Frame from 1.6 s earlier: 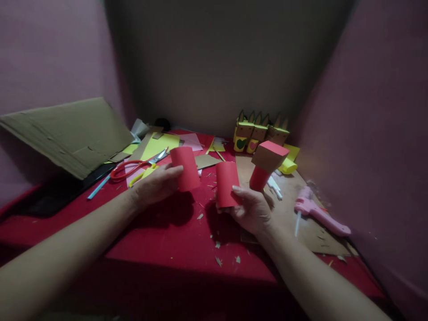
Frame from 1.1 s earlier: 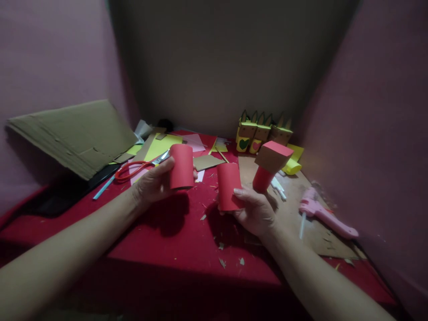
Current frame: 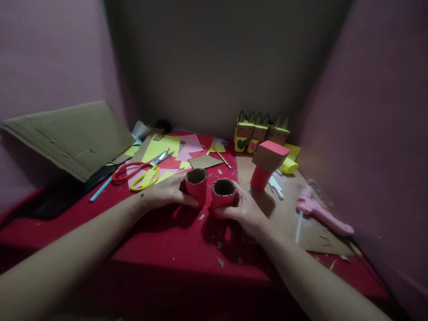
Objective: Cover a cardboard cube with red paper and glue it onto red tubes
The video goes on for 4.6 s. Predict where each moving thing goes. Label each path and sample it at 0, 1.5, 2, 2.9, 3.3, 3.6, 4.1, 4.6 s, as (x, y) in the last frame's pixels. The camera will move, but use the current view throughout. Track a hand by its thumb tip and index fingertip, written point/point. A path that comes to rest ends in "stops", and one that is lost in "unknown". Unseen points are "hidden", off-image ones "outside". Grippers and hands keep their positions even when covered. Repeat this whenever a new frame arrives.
red paper-covered tube: (196, 187) (151, 148) (218, 193) (182, 201) (189, 215) (190, 218) (201, 226) (242, 234)
red paper-covered tube: (223, 197) (192, 175) (196, 169) (196, 169) (196, 169) (196, 169) (196, 169) hidden
cardboard cube on red tube: (267, 164) (267, 164) (267, 164) (237, 181) (223, 179) (220, 180) (211, 180) (211, 180)
left hand: (201, 205)/(202, 192) (163, 155)/(153, 147) (228, 235)/(238, 189) (186, 220)/(189, 204) (194, 237)/(193, 222) (191, 243)/(194, 224) (201, 250)/(209, 225) (224, 246)/(222, 228)
right hand: (214, 212)/(218, 193) (196, 196)/(199, 175) (264, 179)/(279, 174) (223, 204)/(230, 197) (206, 196)/(218, 178) (206, 204)/(214, 188) (230, 212)/(227, 198) (228, 250)/(232, 219)

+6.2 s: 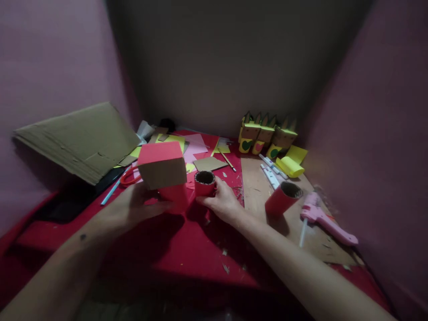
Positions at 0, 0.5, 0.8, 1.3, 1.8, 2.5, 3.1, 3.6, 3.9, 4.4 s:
red paper-covered tube: (205, 186) (233, 187) (242, 188) (251, 182) (247, 181) (236, 188) (231, 191) (233, 192) (232, 193) (232, 197)
cardboard cube on red tube: (165, 174) (182, 176) (193, 176) (199, 178) (201, 173) (195, 159) (197, 162) (188, 156) (179, 151) (179, 148)
left hand: (174, 203)/(176, 193) (184, 199)/(192, 191) (190, 200)/(193, 196) (194, 203)/(199, 196) (198, 197)/(204, 186) (193, 183)/(184, 179) (189, 183)/(183, 177) (185, 176)/(181, 168) (183, 170)/(173, 163) (181, 170)/(184, 158)
right hand: (199, 198)/(200, 184) (230, 204)/(226, 181) (231, 202)/(237, 176) (237, 196)/(247, 175) (242, 190)/(251, 176) (234, 197)/(244, 184) (232, 201)/(241, 188) (233, 201)/(243, 188) (232, 204)/(241, 190) (235, 206)/(237, 192)

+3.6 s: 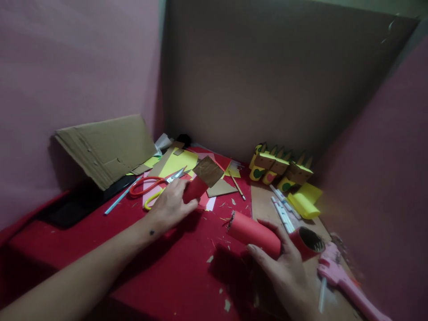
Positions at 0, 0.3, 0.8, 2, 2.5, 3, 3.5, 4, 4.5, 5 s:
cardboard cube on red tube: (203, 177) (196, 171) (198, 170) (191, 185) (196, 189) (199, 191) (202, 196) (203, 196) (204, 198) (208, 200)
left hand: (196, 198)/(192, 187) (195, 191)/(186, 181) (196, 193)/(199, 179) (190, 198)/(199, 190) (199, 211)/(206, 193) (201, 218)/(207, 197) (200, 227)/(208, 203) (201, 228)/(208, 205) (201, 229)/(208, 205) (202, 235)/(207, 215)
right hand: (247, 240)/(256, 223) (245, 244)/(254, 226) (248, 245)/(250, 228) (249, 246)/(252, 229) (253, 245)/(257, 228) (251, 245)/(255, 226) (250, 243)/(257, 222) (247, 244)/(256, 223) (250, 247)/(256, 226) (249, 249)/(254, 226)

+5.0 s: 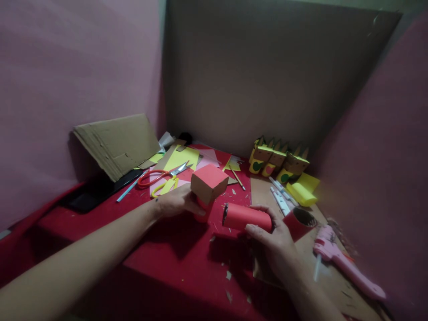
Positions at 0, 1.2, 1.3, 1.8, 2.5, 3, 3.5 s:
red paper-covered tube: (247, 218) (246, 220) (246, 220) (245, 219) (246, 219) (248, 215) (250, 196)
cardboard cube on red tube: (209, 187) (207, 176) (208, 176) (209, 177) (201, 183) (191, 185) (199, 192)
left hand: (204, 217)/(208, 201) (209, 197)/(201, 175) (209, 197)/(201, 175) (210, 198)/(203, 181) (199, 194)/(207, 182) (180, 191)/(203, 186) (188, 200)/(208, 196)
right hand: (245, 224)/(252, 209) (243, 224)/(249, 209) (243, 223)/(249, 210) (242, 224)/(248, 209) (243, 225)/(248, 210) (246, 218)/(252, 204) (245, 203)/(259, 186)

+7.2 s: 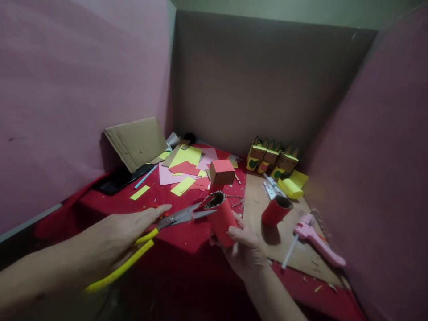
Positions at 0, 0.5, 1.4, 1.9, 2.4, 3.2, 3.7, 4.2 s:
red paper-covered tube: (221, 218) (222, 216) (223, 217) (226, 216) (224, 214) (227, 214) (226, 224) (225, 225)
red and yellow handled scissors: (156, 191) (161, 237) (164, 241) (164, 242) (164, 244) (165, 243) (157, 250) (157, 255)
right hand: (227, 229)/(221, 211) (225, 228)/(225, 209) (226, 229)/(227, 213) (224, 228)/(231, 207) (220, 230)/(232, 209) (219, 228)/(234, 209) (221, 239)/(222, 207) (215, 245)/(214, 224)

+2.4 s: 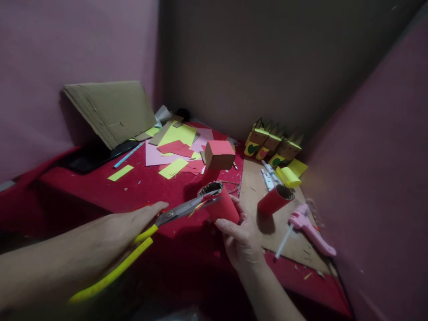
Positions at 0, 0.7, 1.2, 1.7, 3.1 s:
red paper-covered tube: (219, 203) (223, 203) (221, 215) stops
red and yellow handled scissors: (148, 232) (149, 232) (140, 238) (140, 242) hidden
left hand: (129, 222)/(162, 208) (142, 232)/(166, 212) (128, 241)/(156, 222) (126, 239)/(154, 217) unknown
right hand: (215, 222)/(228, 198) (213, 218)/(231, 198) (214, 232)/(217, 196) (207, 237)/(207, 213) (204, 233)/(209, 210)

